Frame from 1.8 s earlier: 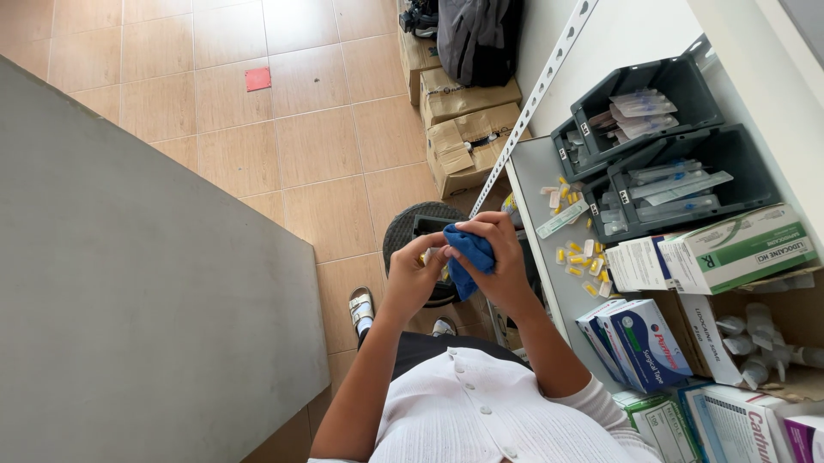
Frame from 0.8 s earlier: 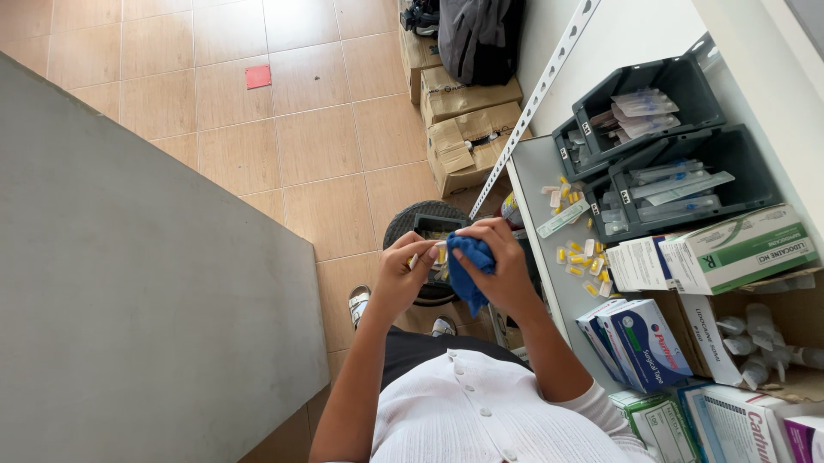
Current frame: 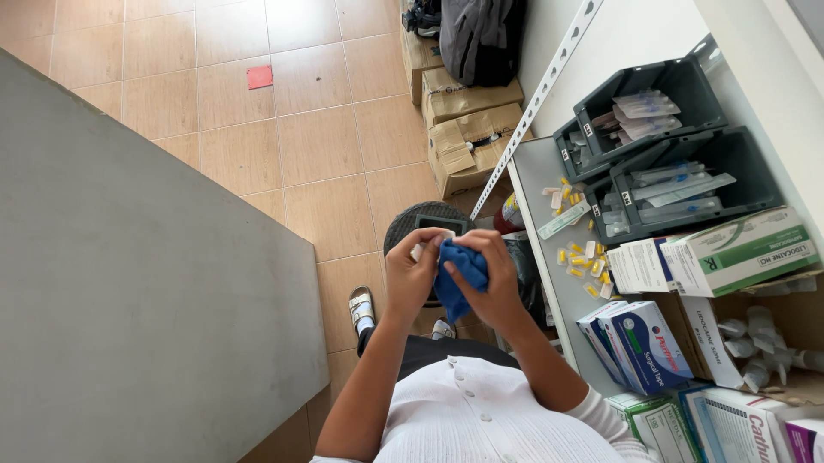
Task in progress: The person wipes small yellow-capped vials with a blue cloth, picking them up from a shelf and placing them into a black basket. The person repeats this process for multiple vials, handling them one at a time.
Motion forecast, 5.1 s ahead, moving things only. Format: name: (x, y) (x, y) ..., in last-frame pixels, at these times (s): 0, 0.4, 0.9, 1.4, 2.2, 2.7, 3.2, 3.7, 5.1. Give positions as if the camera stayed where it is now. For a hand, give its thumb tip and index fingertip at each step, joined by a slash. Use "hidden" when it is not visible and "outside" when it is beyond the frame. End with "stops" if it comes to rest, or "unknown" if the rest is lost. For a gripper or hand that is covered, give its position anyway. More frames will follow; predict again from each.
blue cloth: (460, 273) (457, 267) (478, 264) (489, 273) (449, 279) (461, 272) (464, 271) (468, 266) (481, 275)
small yellow-capped vial: (445, 237) (444, 238) (428, 244) hidden hidden hidden hidden hidden hidden
small yellow-capped vial: hidden hidden hidden hidden (428, 252) (436, 248) (442, 249) (446, 252) (456, 263)
left hand: (440, 237)/(447, 235) (436, 241)/(442, 233) (420, 241)/(424, 237) (418, 230)/(423, 226) (422, 240)/(442, 232) (425, 244)/(442, 235) (431, 244)/(442, 249) (446, 253)/(445, 257) (459, 260)/(459, 270)
right hand: (446, 263)/(458, 239) (443, 262)/(453, 239) (469, 266)/(476, 241) (478, 268)/(487, 247) (436, 283)/(432, 247) (452, 254)/(459, 236) (456, 253)/(464, 236) (462, 249)/(469, 235) (468, 262)/(475, 236)

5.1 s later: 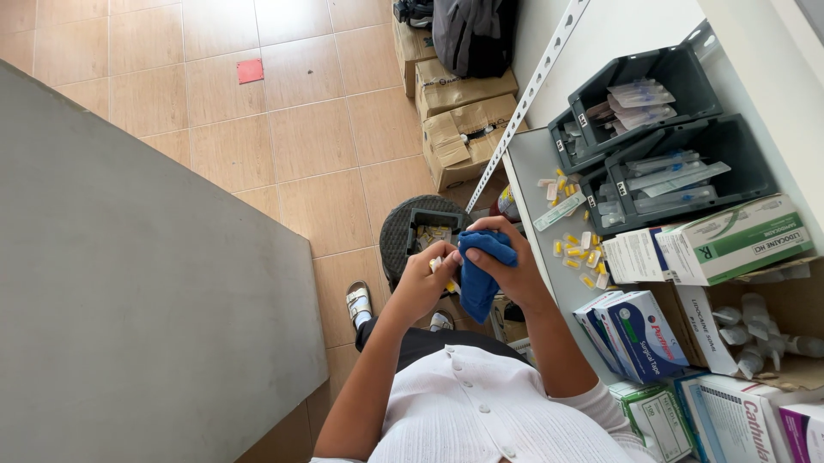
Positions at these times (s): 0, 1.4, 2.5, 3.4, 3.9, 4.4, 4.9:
blue cloth: (482, 268) (469, 256) (455, 272) (472, 257) (471, 268) stops
small yellow-capped vial: hidden hidden (442, 233) (450, 249) (449, 246) (452, 254) (451, 240)
left hand: (459, 253)/(459, 262) (442, 254)/(439, 255) (435, 235)/(454, 225) (448, 248)/(458, 240) (451, 243)/(455, 240) (457, 255)/(454, 257) (451, 251)/(453, 245)
right hand: (468, 254)/(475, 228) (458, 244)/(466, 224) (445, 266)/(441, 239) (465, 244)/(467, 222) (461, 256)/(464, 235) stops

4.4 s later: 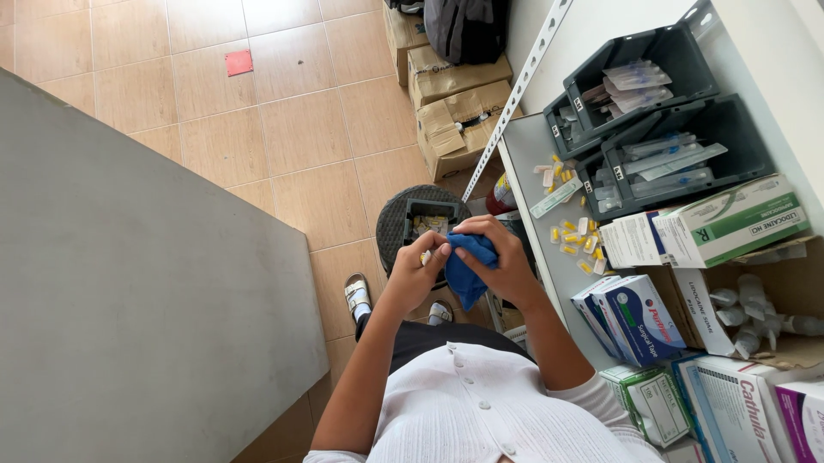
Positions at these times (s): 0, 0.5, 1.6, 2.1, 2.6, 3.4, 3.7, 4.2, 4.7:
blue cloth: (469, 264) (465, 262) (478, 256) (505, 243) (463, 269) (463, 237) (459, 239) (450, 246) (456, 245)
small yellow-capped vial: (426, 257) (424, 259) (417, 258) (403, 220) hidden hidden hidden (448, 211) (453, 213)
left hand: (450, 247)/(447, 249) (444, 243)/(445, 237) (443, 241)/(451, 239) (418, 209)/(420, 206) (444, 257)/(452, 236) (438, 226)/(451, 213) (436, 222)/(453, 211) (432, 226)/(441, 202) (434, 221)/(444, 204)
right hand: (456, 252)/(459, 232) (452, 252)/(456, 232) (463, 247)/(472, 227) (500, 225)/(511, 209) (448, 264)/(444, 242) (442, 247)/(463, 222) (433, 263)/(454, 233) (452, 250)/(461, 225) (453, 250)/(469, 224)

